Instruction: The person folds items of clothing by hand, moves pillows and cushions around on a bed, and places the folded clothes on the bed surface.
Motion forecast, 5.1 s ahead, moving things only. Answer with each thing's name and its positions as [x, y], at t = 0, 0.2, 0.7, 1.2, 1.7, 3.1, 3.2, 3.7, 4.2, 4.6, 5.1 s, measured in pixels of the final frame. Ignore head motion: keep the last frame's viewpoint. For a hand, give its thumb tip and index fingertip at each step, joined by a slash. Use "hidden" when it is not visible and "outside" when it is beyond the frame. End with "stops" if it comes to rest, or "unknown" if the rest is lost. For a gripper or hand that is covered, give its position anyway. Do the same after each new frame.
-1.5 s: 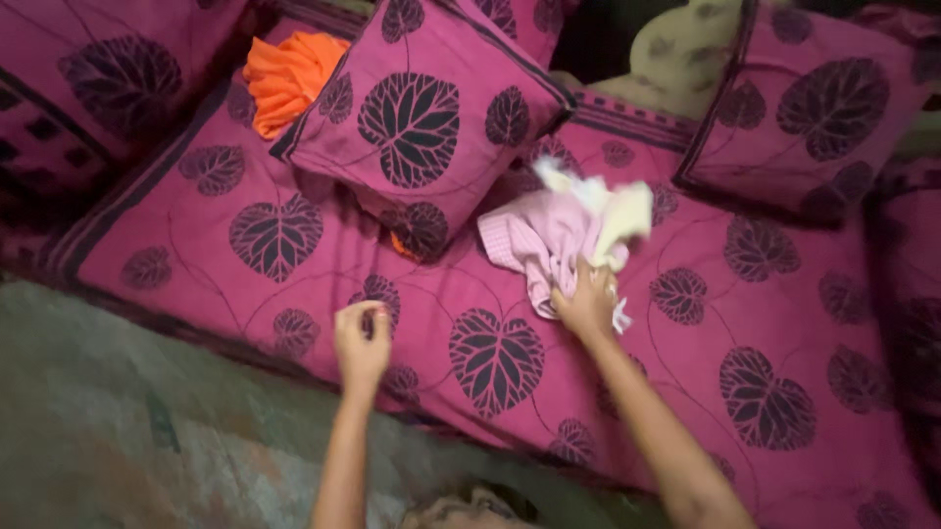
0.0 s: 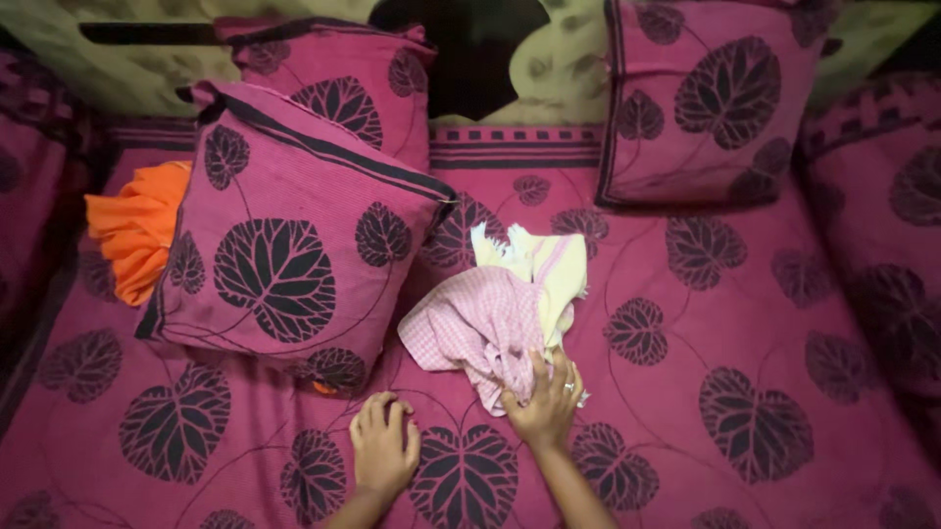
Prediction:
pink checked cloth with cream fringed ends: [497, 316] [493, 307] [516, 323] [502, 319] [493, 302] [457, 317] [457, 317] [457, 317] [457, 317] [468, 314] [464, 300]
magenta leaf-print cushion: [291, 242] [291, 242] [251, 258] [268, 257] [12, 219] [39, 224] stops
magenta leaf-print cushion with plain back: [341, 88] [341, 88] [341, 88] [341, 88] [341, 88] [332, 132] [337, 147] [127, 86] [77, 118] stops
left hand: [417, 427]/[408, 407] [472, 385]/[452, 351] [314, 198]/[286, 155] [371, 229]/[359, 187] [58, 102]/[26, 50] [392, 305]/[372, 275] [366, 290]/[354, 267] [147, 272]/[169, 265] [267, 288]/[230, 277] [396, 285]/[372, 254] [396, 215]/[337, 171]
right hand: [506, 387]/[537, 348] [514, 383]/[548, 348] [537, 390]/[574, 359] [521, 368]/[558, 324] [527, 309]/[539, 292] [403, 180]/[424, 197] [417, 177]/[430, 195] [335, 165]/[331, 171] [412, 315]/[447, 252] [465, 356]/[513, 291] [469, 289]/[486, 261]

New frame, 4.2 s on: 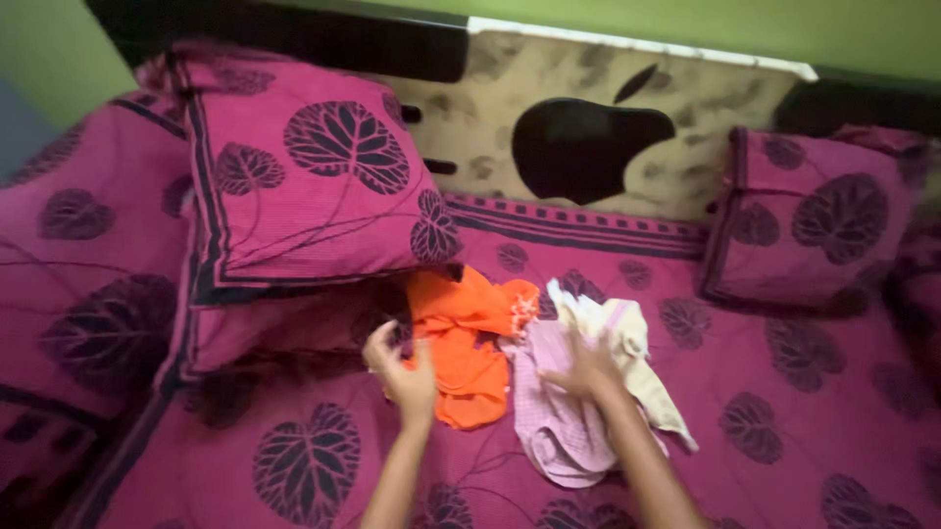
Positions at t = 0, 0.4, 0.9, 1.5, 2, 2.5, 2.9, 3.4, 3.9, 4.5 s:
pink checked cloth with cream fringed ends: [576, 389] [587, 387] [578, 372] [585, 383] [587, 377] [584, 384] [585, 387] [583, 379] [639, 296] [637, 284]
magenta leaf-print cushion with plain back: [309, 169] [309, 169] [309, 169] [503, 194] [505, 199] [471, 212] [275, 201] [179, 173] [210, 225] [210, 225]
left hand: [422, 337]/[392, 322] [513, 349]/[493, 316] [536, 285]/[493, 239] [446, 245]/[441, 272] [446, 246]/[444, 261] [402, 174]/[401, 162] [86, 229]/[105, 234] [149, 234]/[113, 235] [544, 354]/[527, 300] [451, 324]/[441, 316]
right hand: [536, 381]/[568, 324] [578, 429]/[624, 370] [578, 361]/[594, 336] [580, 361]/[602, 337] [581, 363]/[603, 341] [580, 366]/[601, 341] [588, 370]/[608, 345] [588, 359]/[604, 341] [627, 300]/[653, 280] [633, 323]/[661, 292]

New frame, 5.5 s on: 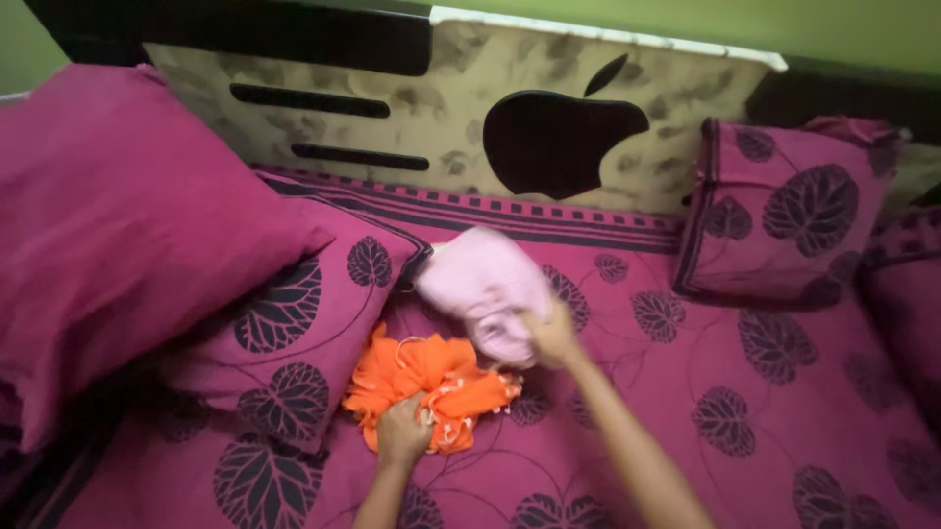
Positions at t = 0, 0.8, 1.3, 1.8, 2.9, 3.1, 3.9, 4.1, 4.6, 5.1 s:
pink checked cloth with cream fringed ends: [485, 291] outside outside outside [564, 469] [552, 448] [429, 483] [422, 475] outside outside
orange cloth: [426, 389] outside [571, 509] outside [706, 360] [642, 385] [521, 350] [561, 325] [541, 330] [597, 279]
left hand: [425, 410]/[423, 401] [483, 423]/[492, 412] [437, 413]/[426, 389] [548, 433]/[549, 398] [560, 444]/[547, 363] [532, 458]/[532, 386] [381, 498]/[396, 415] [487, 438]/[488, 375] [544, 347]/[532, 347] [499, 354]/[465, 316]
right hand: [520, 316]/[524, 299] [498, 455]/[495, 409] [745, 394]/[723, 369] [549, 430]/[545, 389] [674, 342]/[699, 318] [592, 399]/[624, 357] [517, 361]/[535, 360] [583, 322]/[589, 317] [561, 336]/[563, 316] [557, 311]/[574, 279]

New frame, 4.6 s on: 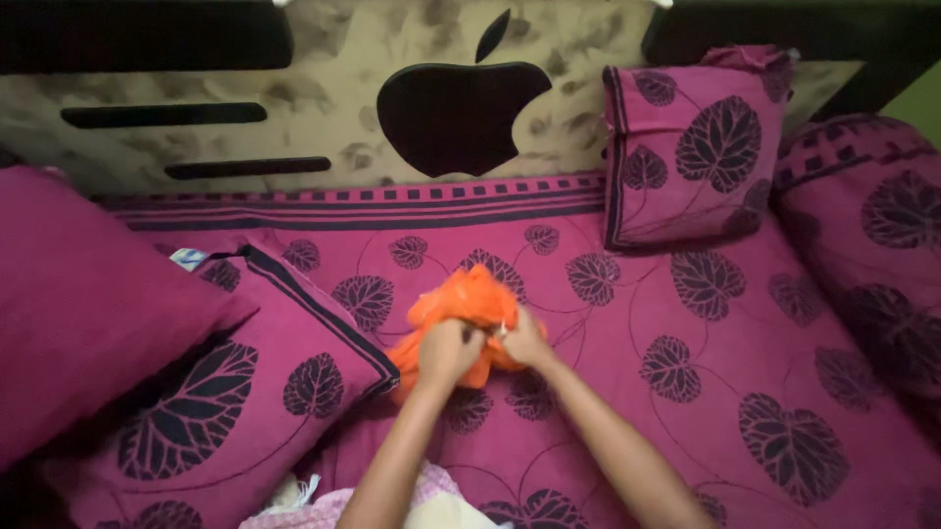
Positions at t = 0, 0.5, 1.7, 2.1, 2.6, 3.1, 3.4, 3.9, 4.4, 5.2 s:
orange cloth: [463, 320] [522, 262] [410, 325] [470, 475] [483, 434] [459, 455] [500, 487] [504, 462] stops
magenta leaf-print cushion with plain back: [81, 309] [81, 309] [81, 309] [81, 309] [81, 309] [81, 309] [54, 326] [167, 243] [456, 217] [546, 258]
left hand: [480, 336]/[470, 338] [438, 352]/[396, 321] [465, 366]/[458, 360] [360, 441]/[334, 418] [373, 450]/[323, 394] [179, 407]/[120, 415] outside [430, 381]/[416, 371] [509, 421]/[505, 404] [417, 231]/[395, 218]
right hand: [503, 321]/[502, 300] [497, 297]/[507, 261] [448, 343]/[450, 346] [497, 491]/[477, 470] [513, 419]/[522, 374] [513, 421]/[505, 384] [474, 421]/[461, 394] [474, 303]/[460, 246] [574, 201]/[570, 188] [710, 197]/[712, 166]

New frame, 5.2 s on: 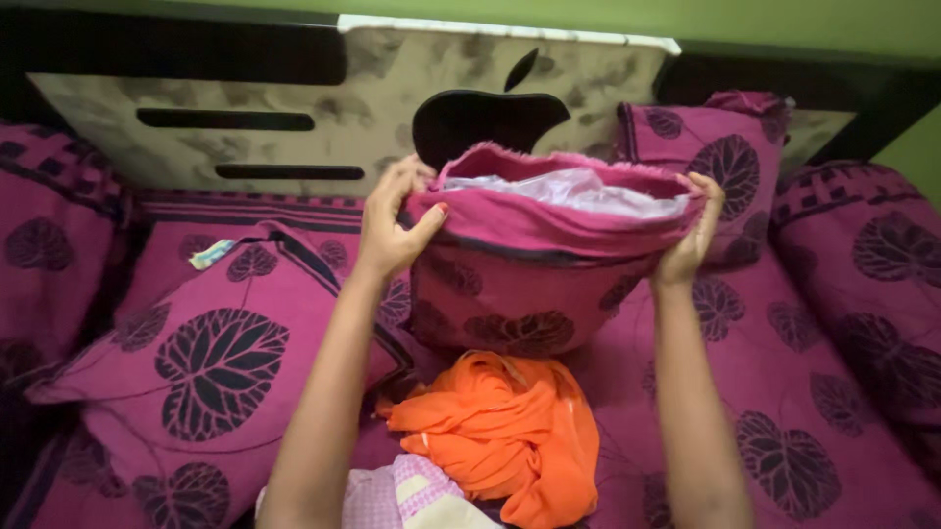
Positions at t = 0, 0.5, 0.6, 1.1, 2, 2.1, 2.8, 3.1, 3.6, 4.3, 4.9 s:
magenta leaf-print cushion with plain back: [547, 250] [517, 275] [517, 271] [521, 268] [500, 296] [502, 292] [501, 259] [501, 259] [509, 162] [505, 185] [480, 181]
left hand: [440, 212]/[422, 200] [434, 240]/[443, 216] [439, 258]/[442, 226] [399, 213]/[397, 220] [510, 282]/[510, 238] [510, 268]/[500, 236] [461, 232]/[425, 186] [451, 268]/[416, 183] [440, 169]/[406, 105] [470, 152]/[429, 130] [457, 206]/[435, 174]
right hand: [690, 204]/[693, 178] [630, 234]/[616, 223] [621, 235]/[623, 225] [690, 168]/[689, 176] [562, 231]/[567, 244] [585, 205]/[589, 211] [567, 230]/[575, 204] [574, 241]/[593, 195] [592, 138]/[610, 104] [566, 142]/[581, 126] [495, 222]/[530, 188]

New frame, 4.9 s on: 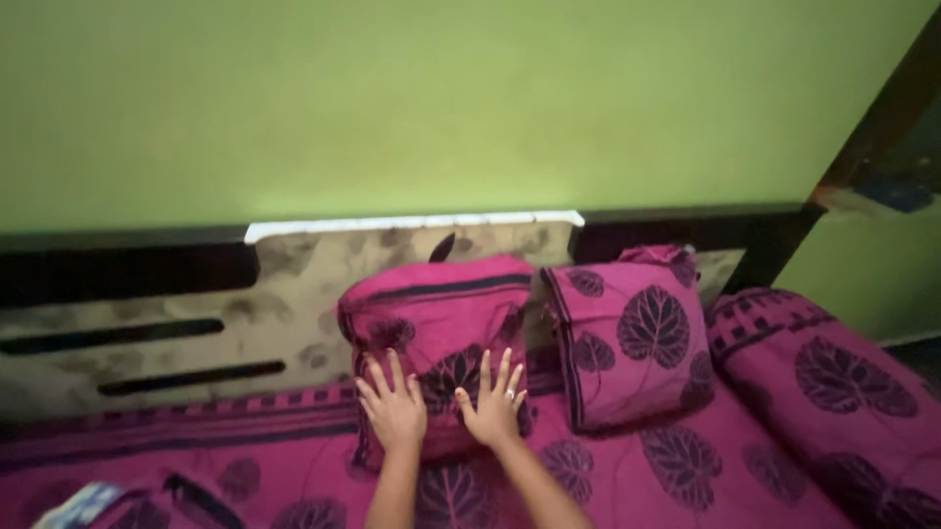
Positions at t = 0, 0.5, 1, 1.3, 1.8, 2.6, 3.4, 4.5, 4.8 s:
orange cloth: outside outside outside outside outside outside outside outside [119, 510]
magenta leaf-print cushion: [154, 507] [154, 507] [154, 507] [154, 507] outside outside outside stops
magenta leaf-print cushion with plain back: [438, 360] [482, 339] stops
small blue and white patterned cloth: [81, 506] [81, 506] [81, 506] [81, 506] [81, 506] [81, 506] outside outside outside
left hand: [416, 376]/[390, 347] outside/[399, 494] outside outside outside outside outside outside outside
right hand: [460, 387]/[493, 347] outside outside outside outside outside/[511, 477] [377, 454]/[388, 440] [188, 454]/[178, 443] [239, 469]/[236, 432]

